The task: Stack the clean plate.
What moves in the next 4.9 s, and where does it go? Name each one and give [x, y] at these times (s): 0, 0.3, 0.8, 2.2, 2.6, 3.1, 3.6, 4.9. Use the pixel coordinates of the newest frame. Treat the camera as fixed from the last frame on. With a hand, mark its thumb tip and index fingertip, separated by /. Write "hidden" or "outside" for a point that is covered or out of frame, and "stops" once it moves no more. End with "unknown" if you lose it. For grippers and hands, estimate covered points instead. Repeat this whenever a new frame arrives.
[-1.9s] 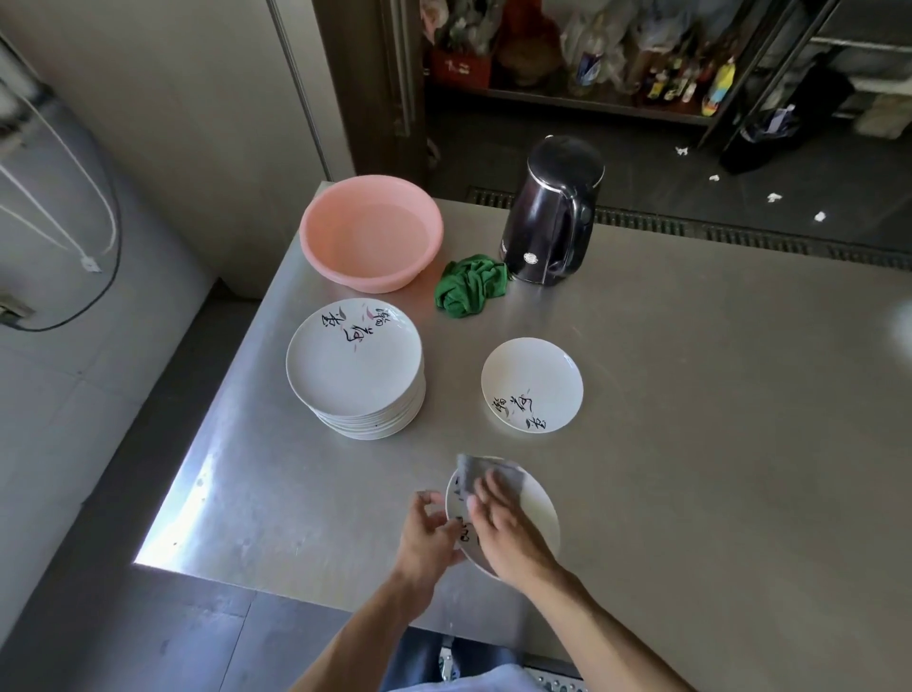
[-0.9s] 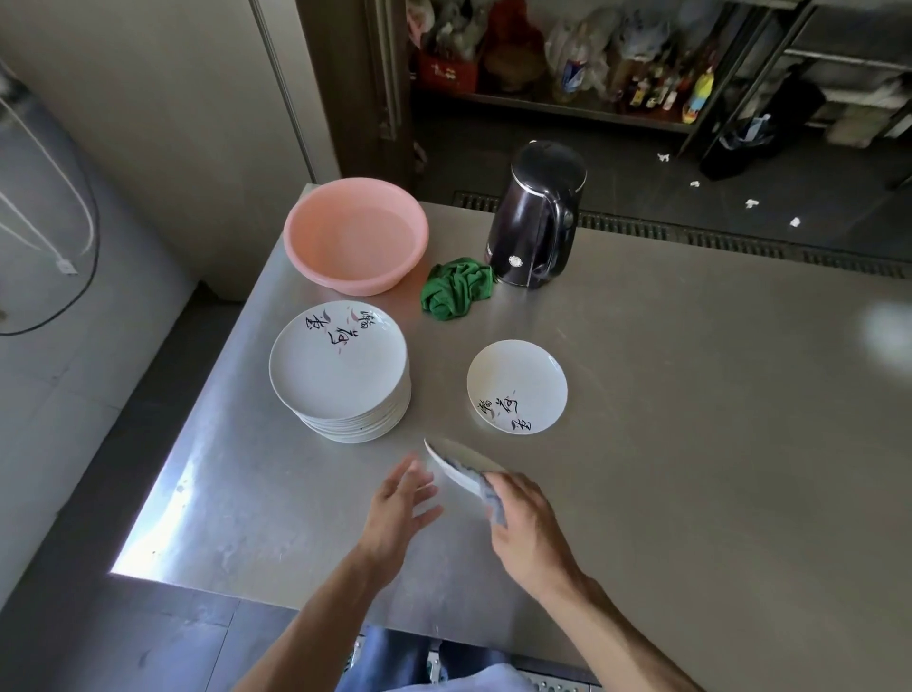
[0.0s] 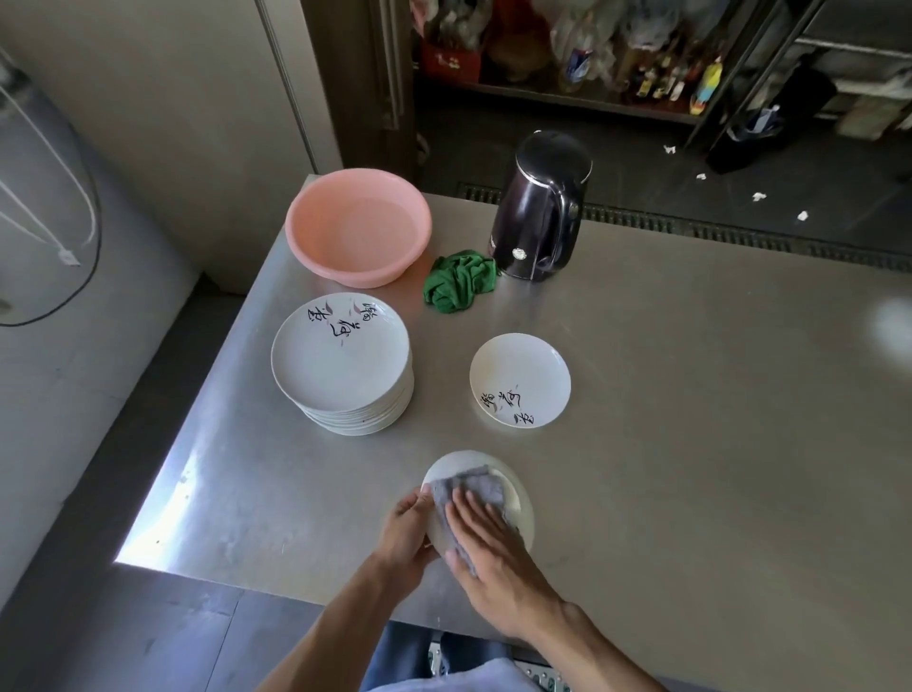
white plate with black calligraphy: [479, 511] [467, 516] [466, 520] [478, 512] [469, 520] [472, 506] [462, 506] [457, 486]
gray wiping cloth: [466, 495] [496, 476] [472, 457] [432, 469] [436, 464] [459, 448] [494, 441] [487, 440]
left hand: [434, 487]/[456, 496] [435, 488]/[456, 495] [452, 500]/[459, 490] [456, 516]/[463, 495] [453, 498]/[466, 488] [457, 500]/[466, 485] [447, 491]/[458, 467] [448, 487]/[449, 471]
right hand: [451, 548]/[452, 496] [466, 509]/[482, 467] [469, 476]/[473, 445] [432, 511]/[428, 470] [441, 489]/[439, 454] [465, 480]/[465, 446] [485, 456]/[492, 435] [482, 453]/[485, 425]

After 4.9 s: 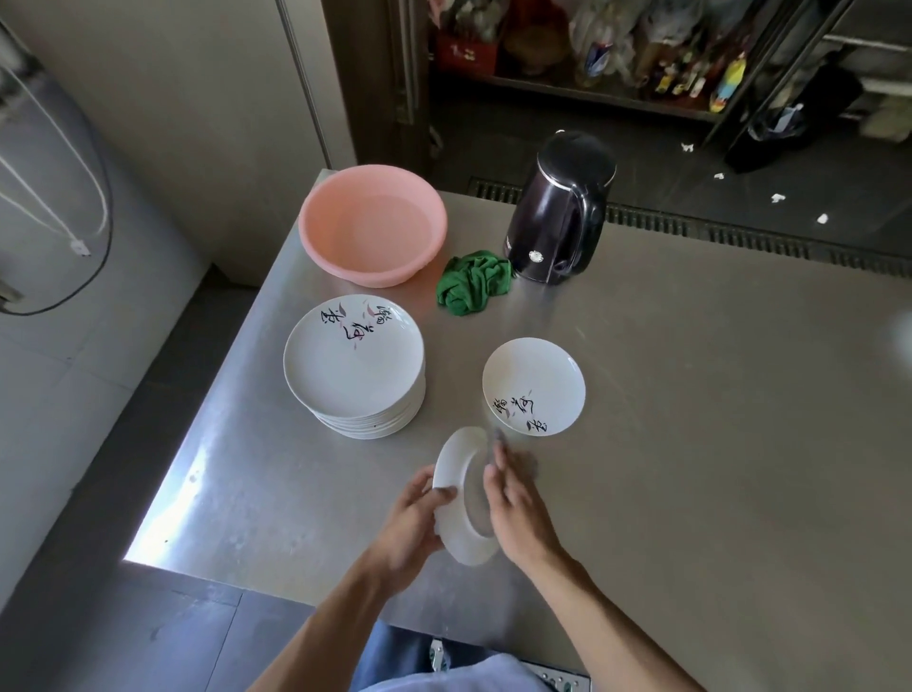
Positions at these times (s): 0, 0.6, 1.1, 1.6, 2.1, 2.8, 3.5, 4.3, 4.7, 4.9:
white plate with black calligraphy: [469, 497] [484, 510] [474, 517] [476, 465] [507, 514] [517, 471] [507, 401] [550, 379] stops
gray wiping cloth: [500, 449] [461, 451] [492, 457] [503, 479] [563, 468] [501, 437] [559, 439] [548, 445] [568, 423] [582, 414]
left hand: [461, 498]/[461, 481] [476, 513]/[483, 495] [453, 498]/[469, 477] [436, 434]/[459, 443] [454, 481]/[472, 484] [457, 448]/[482, 454] [465, 406]/[474, 406] [518, 414]/[523, 404] [510, 411]/[520, 399] [511, 404]/[521, 385]
right hand: [495, 463]/[499, 433] [455, 492]/[452, 450] [486, 482]/[499, 445] [502, 494]/[503, 463] [560, 476]/[556, 460] [481, 486]/[484, 442] [561, 445]/[552, 422] [564, 423]/[548, 447] [598, 396]/[593, 409] [598, 372]/[588, 389]

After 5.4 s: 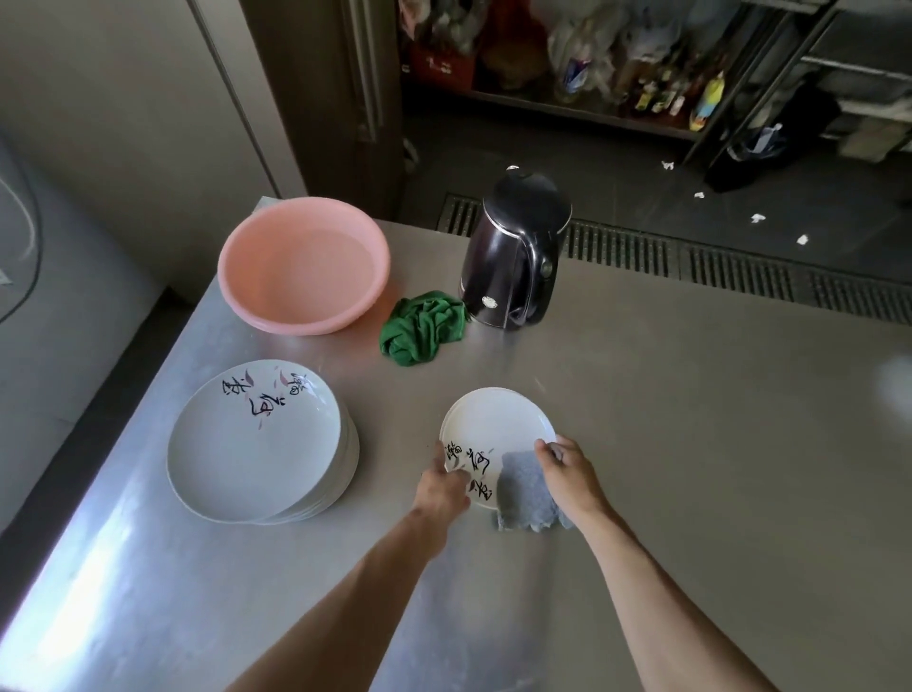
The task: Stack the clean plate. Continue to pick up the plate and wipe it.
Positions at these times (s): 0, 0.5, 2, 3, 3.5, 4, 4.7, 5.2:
white plate with black calligraphy: [254, 441] [254, 441] [479, 545] [460, 602] [445, 599] [456, 616] [448, 605] [434, 597]
gray wiping cloth: [527, 491] [436, 432] [464, 508] [464, 618] [429, 618] [481, 559] [420, 562] [471, 564]
left hand: [462, 477]/[447, 439] [384, 413]/[394, 381] [395, 538]/[415, 521] [383, 590]/[411, 554] [368, 591]/[390, 553] [379, 614]/[403, 567] [390, 614]/[380, 593] [382, 634]/[400, 595]
right hand: [543, 442]/[549, 475] [465, 384]/[436, 408] [437, 562]/[463, 497] outside/[456, 644] outside/[420, 638] [448, 587]/[470, 544] [415, 601]/[413, 557] [436, 587]/[461, 554]

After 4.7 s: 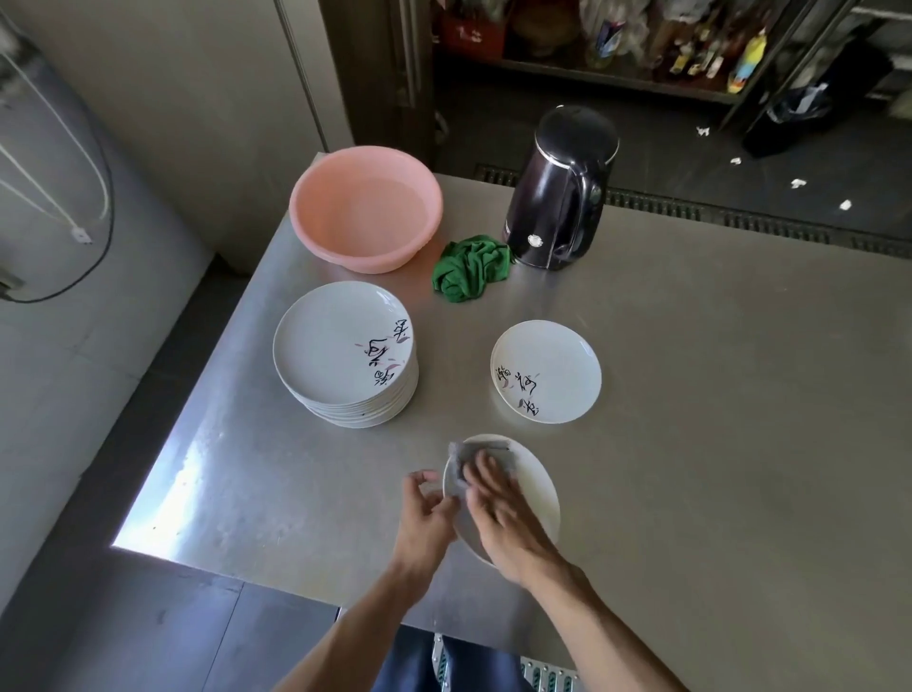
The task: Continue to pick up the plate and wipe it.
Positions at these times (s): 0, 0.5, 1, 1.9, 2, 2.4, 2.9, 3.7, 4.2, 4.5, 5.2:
white plate with black calligraphy: [502, 502] [488, 497] [500, 515] [480, 492] [490, 506] [495, 507] [478, 503] [500, 485] [488, 517] [485, 514] [496, 509]
gray wiping cloth: [479, 461] [524, 465] [472, 472] [510, 456] [463, 464] [469, 471] [511, 465] [555, 467] [503, 461] [507, 495] [459, 457]
left hand: [455, 499]/[445, 482] [448, 517]/[462, 485] [452, 521]/[470, 475] [445, 517]/[448, 493] [453, 502]/[438, 501] [454, 508]/[471, 473] [432, 509]/[430, 482] [434, 460]/[451, 457] [462, 490]/[460, 503] [445, 490]/[456, 495] [466, 487]/[476, 483]
right hand: [476, 490]/[471, 459] [494, 480]/[513, 459] [464, 503]/[462, 468] [488, 482]/[502, 445] [460, 505]/[455, 457] [467, 519]/[464, 466] [494, 490]/[502, 452] [531, 470]/[525, 447] [502, 482]/[514, 445] [491, 540]/[503, 488] [463, 501]/[459, 458]

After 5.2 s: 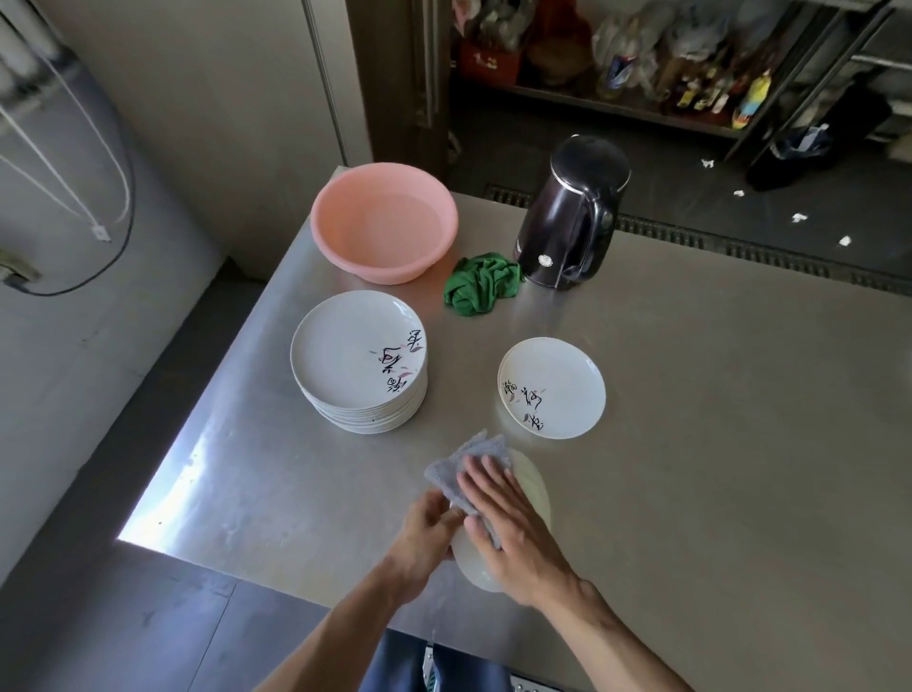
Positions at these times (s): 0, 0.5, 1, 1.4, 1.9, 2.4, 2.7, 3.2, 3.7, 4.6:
white plate with black calligraphy: [500, 519] [483, 526] [486, 507] [493, 511] [484, 514] [483, 507] [486, 509] [491, 510] [476, 499] [502, 481]
gray wiping cloth: [466, 467] [493, 454] [514, 454] [466, 458] [492, 446] [486, 440] [506, 444] [476, 449] [509, 453] [540, 452]
left hand: [471, 496]/[481, 493] [463, 506]/[470, 484] [467, 514]/[471, 483] [475, 509]/[476, 485] [459, 516]/[464, 487] [470, 505]/[476, 476] [471, 509]/[478, 483] [480, 505]/[487, 480] [465, 512]/[461, 487] [443, 458]/[435, 449]
right hand: [469, 509]/[465, 467] [499, 476]/[503, 449] [509, 471]/[516, 443] [466, 505]/[460, 465] [498, 471]/[501, 438] [487, 468]/[483, 434] [502, 464]/[508, 432] [479, 473]/[475, 441] [504, 463]/[514, 438] [550, 478]/[536, 431]

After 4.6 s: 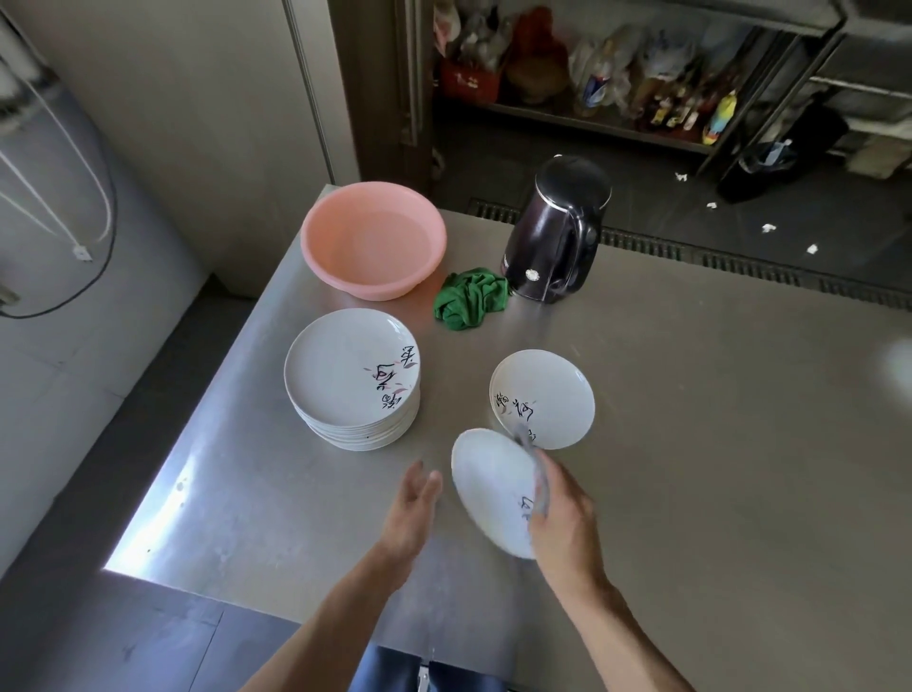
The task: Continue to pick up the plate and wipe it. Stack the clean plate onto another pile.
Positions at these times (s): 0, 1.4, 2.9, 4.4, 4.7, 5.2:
white plate with black calligraphy: [500, 494] [522, 408] [551, 391] stops
white plate with black calligraphy: [352, 367] [352, 367] [352, 367] [514, 513] [495, 521] [494, 519]
gray wiping cloth: [534, 464] [525, 443] [437, 392] [490, 493] [525, 500] [508, 504]
left hand: [439, 473]/[430, 463] [471, 412]/[494, 421] [393, 333]/[400, 317] [461, 477]/[484, 465] [448, 491]/[463, 474] [438, 495]/[455, 473]
right hand: [545, 489]/[530, 443] [513, 472]/[510, 442] [453, 365]/[438, 365] [472, 534]/[479, 490] [491, 528]/[515, 489] [489, 545]/[496, 503]

